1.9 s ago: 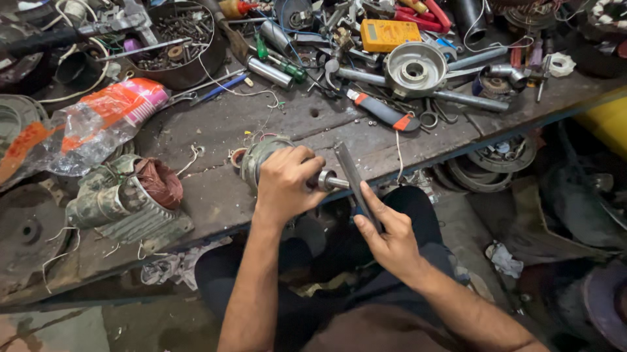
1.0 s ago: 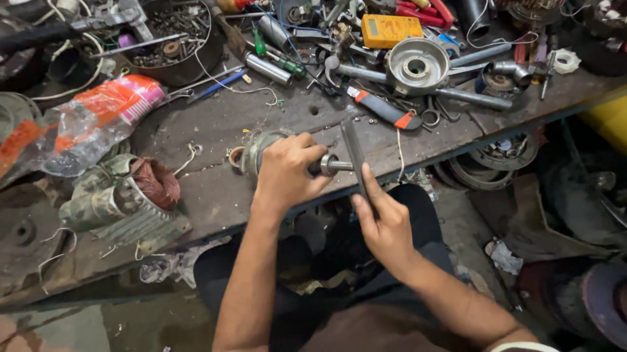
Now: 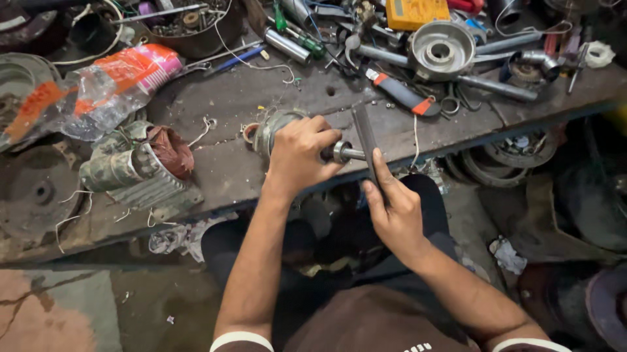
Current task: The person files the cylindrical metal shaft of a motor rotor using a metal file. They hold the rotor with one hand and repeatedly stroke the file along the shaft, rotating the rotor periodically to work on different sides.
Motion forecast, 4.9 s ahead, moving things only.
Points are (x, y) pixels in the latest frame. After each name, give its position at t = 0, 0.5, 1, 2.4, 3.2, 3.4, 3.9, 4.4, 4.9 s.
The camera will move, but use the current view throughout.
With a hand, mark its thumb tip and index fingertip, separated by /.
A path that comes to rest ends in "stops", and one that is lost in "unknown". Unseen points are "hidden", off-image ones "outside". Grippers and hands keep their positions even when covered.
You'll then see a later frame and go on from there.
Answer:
flat metal file: (370, 152) (379, 163) (377, 172) (375, 155) (381, 164) (374, 152) (376, 167) (371, 165) (368, 160)
right hand: (367, 187)/(377, 153) (374, 188)/(384, 157) (371, 195)/(383, 164) (381, 193)/(384, 156) (380, 193)/(386, 159) (372, 184)/(379, 152) (372, 190)/(383, 159) (362, 190)/(378, 160) (364, 189)/(376, 160)

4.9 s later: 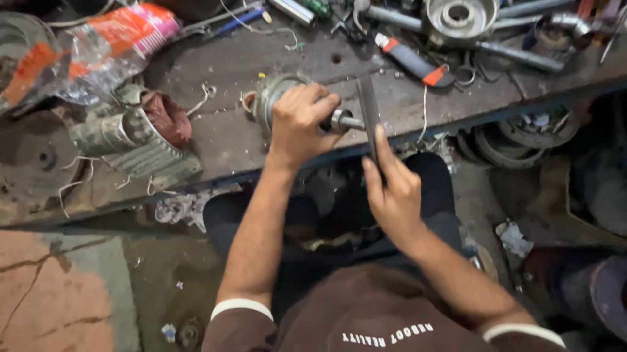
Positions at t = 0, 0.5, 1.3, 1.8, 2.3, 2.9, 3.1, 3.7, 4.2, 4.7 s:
flat metal file: (372, 127) (366, 115) (372, 194) (357, 178) (314, 144) (390, 157) (434, 171) (408, 185) (403, 198) (396, 202)
motor rotor with shaft and green end cover: (302, 111) (302, 115) (284, 112) (270, 115) (264, 114) (311, 109) (320, 94) (333, 88) (347, 76) (347, 76)
left hand: (347, 125)/(338, 105) (343, 127)/(337, 105) (322, 117)/(313, 95) (297, 118)/(289, 98) (295, 120)/(282, 98) (352, 120)/(346, 96) (367, 100)/(352, 83) (365, 96)/(366, 87) (456, 150)/(435, 119) (398, 211)/(382, 179)
right hand: (367, 160)/(380, 127) (363, 162)/(379, 129) (368, 212)/(376, 187) (357, 206)/(363, 173) (330, 186)/(323, 146) (388, 177)/(396, 142) (424, 194)/(438, 167) (405, 208)/(414, 183) (402, 215)/(409, 193) (396, 221)/(402, 200)

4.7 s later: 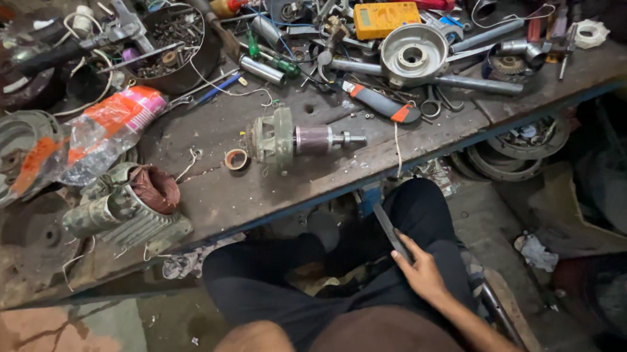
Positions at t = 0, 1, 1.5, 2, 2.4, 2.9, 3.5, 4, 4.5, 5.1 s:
flat metal file: (392, 235) (390, 243) (385, 243) (387, 239) (384, 210) (336, 136) (342, 139) (347, 147) (354, 164) (364, 185)
motor rotor with shaft and green end cover: (302, 139) (302, 139) (305, 148) (276, 166) (276, 170) (272, 156) (288, 162) stops
left hand: (353, 272)/(329, 246) (292, 166)/(256, 143) (301, 159)/(273, 131) (266, 178)/(235, 160) (269, 183)/(237, 163) (269, 173)/(236, 158) (282, 178)/(252, 157) (284, 178)/(257, 159) (288, 178)/(258, 158) (289, 179)/(257, 161)
right hand: (395, 254)/(398, 232) (393, 264)/(396, 239) (389, 261)/(393, 234) (391, 263)/(396, 236) (381, 239)/(390, 204) (341, 172)/(340, 137) (343, 167)/(343, 135) (339, 185)/(350, 146) (342, 200)/(356, 159) (363, 217)/(364, 176)

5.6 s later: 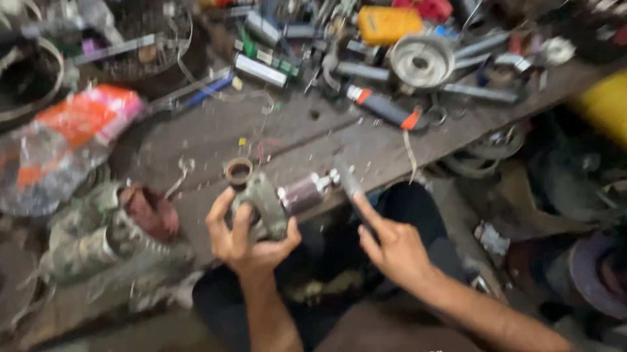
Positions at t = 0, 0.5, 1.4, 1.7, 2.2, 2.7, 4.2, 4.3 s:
flat metal file: (354, 193) (353, 207) (354, 203) (344, 188) (392, 178) (387, 207) (349, 191) (348, 191)
motor rotor with shaft and green end cover: (291, 198) (282, 206) (284, 206) (281, 207) (276, 206) (278, 207) (283, 207) (283, 208)
left hand: (290, 217)/(250, 206) (284, 220)/(242, 211) (284, 228)/(241, 219) (278, 226)/(238, 214) (276, 229)/(234, 218) (276, 231)/(233, 215) (287, 228)/(244, 219) (287, 228)/(244, 219)
right hand: (361, 232)/(360, 193) (353, 233)/(351, 195) (356, 235)/(356, 201) (347, 222)/(344, 185) (387, 217)/(398, 179) (381, 239)/(391, 204) (358, 226)/(352, 182) (354, 222)/(350, 179)

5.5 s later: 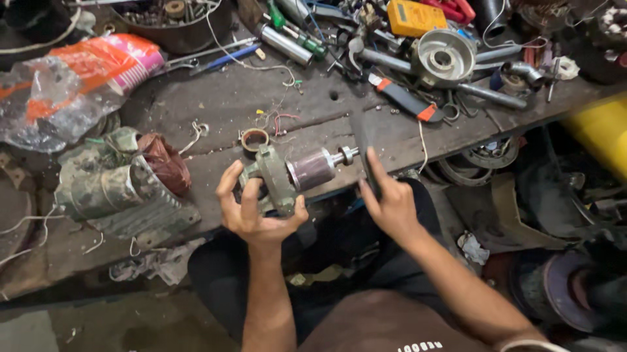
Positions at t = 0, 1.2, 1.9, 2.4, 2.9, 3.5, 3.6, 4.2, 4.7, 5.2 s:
flat metal file: (365, 154) (390, 148) (382, 149) (400, 169) (379, 182) (369, 176) (357, 156) (353, 146) (348, 133) (389, 122)
left hand: (300, 192)/(261, 177) (296, 196)/(253, 169) (297, 196)/(254, 172) (293, 199)/(249, 172) (295, 196)/(252, 172) (301, 199)/(257, 178) (300, 199)/(257, 177) (305, 193)/(266, 175) (299, 193)/(257, 174) (292, 196)/(252, 175)
right hand: (362, 180)/(373, 144) (369, 170)/(365, 163) (385, 161)/(410, 153) (400, 190)/(410, 176) (382, 218)/(396, 180) (377, 214)/(383, 179) (367, 191)/(371, 159) (361, 179)/(368, 147) (356, 173)/(368, 139) (397, 148)/(408, 123)

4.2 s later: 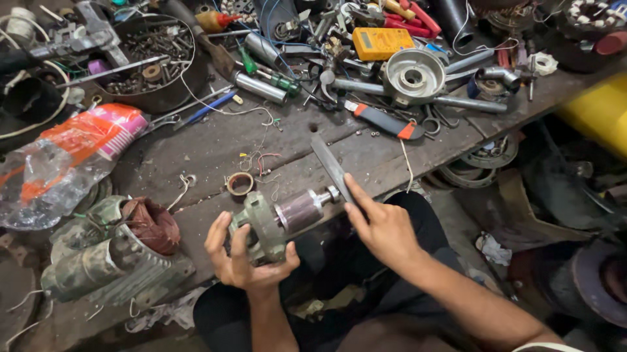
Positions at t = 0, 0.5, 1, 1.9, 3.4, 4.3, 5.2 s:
flat metal file: (336, 176) (327, 165) (368, 146) (352, 206) (354, 186) (347, 170) (350, 160)
motor rotor with shaft and green end cover: (289, 216) (285, 217) (283, 221) (280, 221) (277, 221) (277, 219) (283, 213)
left hand: (289, 237)/(246, 226) (283, 238)/(238, 226) (276, 243)/(234, 227) (279, 242)/(233, 229) (277, 243)/(231, 232) (275, 241)/(230, 229) (275, 239)/(231, 222)
right hand: (348, 209)/(350, 176) (342, 205)/(347, 170) (380, 172)/(387, 145) (370, 242)/(364, 209) (360, 220)/(362, 182) (363, 214)/(363, 179) (347, 177)/(346, 173)

